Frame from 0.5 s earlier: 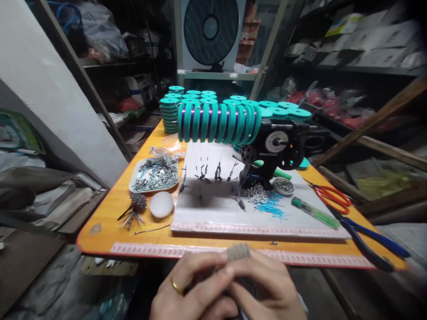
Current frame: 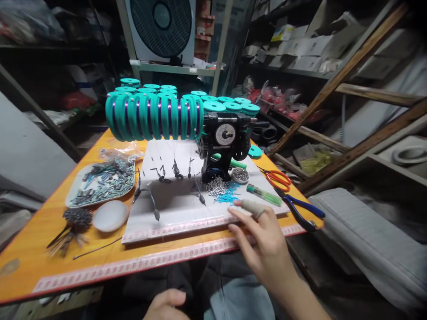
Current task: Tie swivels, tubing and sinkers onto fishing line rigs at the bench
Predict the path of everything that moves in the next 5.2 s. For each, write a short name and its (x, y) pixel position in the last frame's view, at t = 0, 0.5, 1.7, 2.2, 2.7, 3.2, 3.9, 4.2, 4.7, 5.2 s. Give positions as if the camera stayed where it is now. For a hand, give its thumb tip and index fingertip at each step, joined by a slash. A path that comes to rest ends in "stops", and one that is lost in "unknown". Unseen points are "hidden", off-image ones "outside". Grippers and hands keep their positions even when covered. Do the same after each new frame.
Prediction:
green lighter: (264, 195) (264, 195) (264, 195) (264, 195) (256, 189) (258, 282) (238, 292) (238, 292) (236, 292) (261, 196)
small blue tube piece: hidden hidden (198, 271) (202, 268) (215, 276) (226, 283) (233, 282) (232, 280) (230, 280) (205, 272)
fishing line rig with sinker: hidden hidden (193, 276) (200, 270) (211, 274) (224, 286) (230, 284) (229, 283) (227, 283) (203, 274)
right hand: (232, 229)/(225, 213) (229, 239)/(223, 238) (201, 263)/(200, 263) (206, 252)/(192, 264) (254, 211)/(248, 194) (272, 258)/(252, 300) (236, 262)/outside (234, 264)/outside (234, 263)/outside (258, 197)/(260, 194)

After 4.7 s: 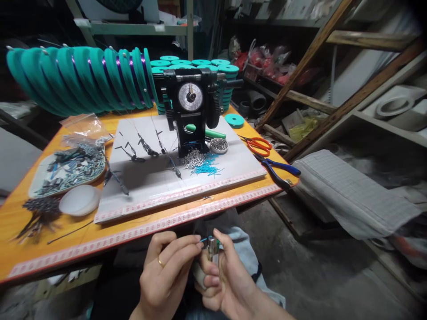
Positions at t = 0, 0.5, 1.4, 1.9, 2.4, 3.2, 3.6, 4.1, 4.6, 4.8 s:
green lighter: (213, 248) (235, 162) stops
small blue tube piece: (204, 239) (175, 236) hidden hidden hidden (160, 227) (155, 230) (156, 230) (160, 235) (159, 234)
fishing line rig with sinker: (201, 242) (173, 238) (150, 240) (131, 247) (133, 243) (152, 240) (149, 243) stops
left hand: (192, 248)/(202, 248) (167, 241)/(167, 245) (149, 244)/(149, 247) (132, 241)/(134, 252) (141, 243)/(141, 245) (147, 244)/(146, 244) (144, 245)/(145, 253) (144, 247)/(145, 255) (141, 250)/(144, 257) (142, 250)/(144, 257)
right hand: (214, 226)/(216, 271) (233, 163)/(236, 160) (158, 241)/(135, 220) (129, 254)/(130, 246) (132, 245)/(113, 255) (152, 236)/(154, 236) (147, 237)/(148, 241) (145, 240)/(148, 244) (147, 243)/(150, 244) (146, 245)/(148, 245)

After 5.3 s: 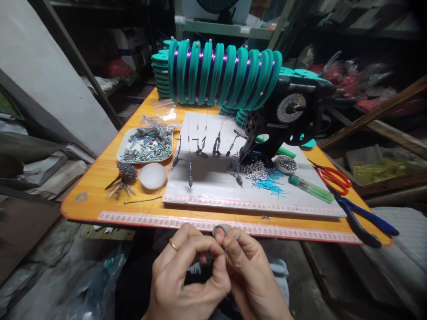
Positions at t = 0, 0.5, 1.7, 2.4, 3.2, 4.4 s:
left hand: (214, 250)/(221, 259) (213, 249)/(220, 261) (213, 251)/(221, 261) (214, 250)/(220, 260) (216, 250)/(229, 246) (209, 248)/(220, 255)
right hand: (227, 242)/(222, 247) (227, 241)/(222, 248) (224, 243)/(224, 249) (224, 244)/(221, 249) (228, 244)/(226, 255) (216, 257)/(227, 255)

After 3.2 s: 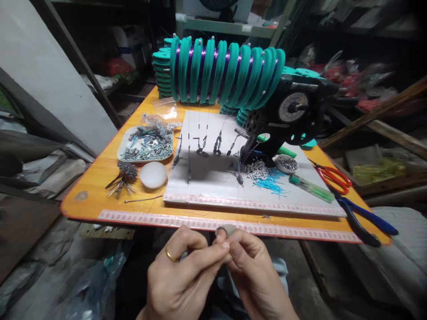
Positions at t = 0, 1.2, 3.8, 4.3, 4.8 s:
pink-handled needle tool: hidden hidden hidden (373, 245) (365, 252)
fishing line rig with sinker: (229, 252) (224, 250) hidden hidden (217, 224)
left hand: (217, 250)/(231, 245) (210, 247)/(222, 254) unknown
right hand: (229, 243)/(227, 254) (218, 256)/(229, 254) (348, 196)/(329, 185) (372, 246)/(365, 232) (355, 247)/(355, 241)

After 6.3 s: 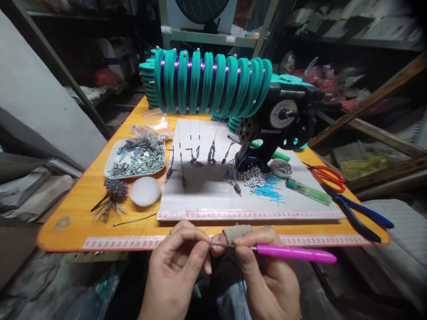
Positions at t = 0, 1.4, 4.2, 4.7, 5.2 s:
pink-handled needle tool: (284, 252) (360, 200) hidden hidden hidden
small blue tube piece: hidden (219, 258) hidden hidden (220, 270)
fishing line rig with sinker: (209, 244) (217, 258) hidden hidden (218, 271)
left hand: (211, 239)/(212, 246) (213, 256)/(215, 267) unknown
right hand: (239, 246)/(234, 249) (348, 200)/(339, 197) (283, 165)/(277, 166) (281, 211)/(276, 214) (235, 274)/(241, 275)

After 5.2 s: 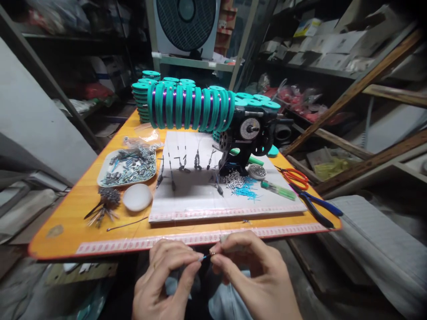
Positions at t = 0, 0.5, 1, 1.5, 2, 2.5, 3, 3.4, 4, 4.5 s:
small blue tube piece: (204, 258) (206, 260) (209, 265) (211, 266) hidden hidden hidden hidden hidden hidden
fishing line rig with sinker: (202, 259) (205, 261) (208, 265) (210, 266) (211, 214) (199, 215) (215, 212) stops
left hand: (192, 260)/(197, 265) (200, 263)/(203, 265) (202, 266)/(205, 268) (204, 268)/(208, 269) (185, 216)/(193, 217) (191, 213)/(195, 216) (196, 217)/(198, 214) (193, 215)/(197, 215) (191, 214)/(196, 215) (189, 214)/(194, 213)
right hand: (215, 257)/(219, 256) (206, 261)/(218, 249) (213, 267)/(218, 252) (216, 265)/(214, 265) (239, 214)/(235, 211) (214, 226)/(205, 210) (245, 227)/(236, 210) stops

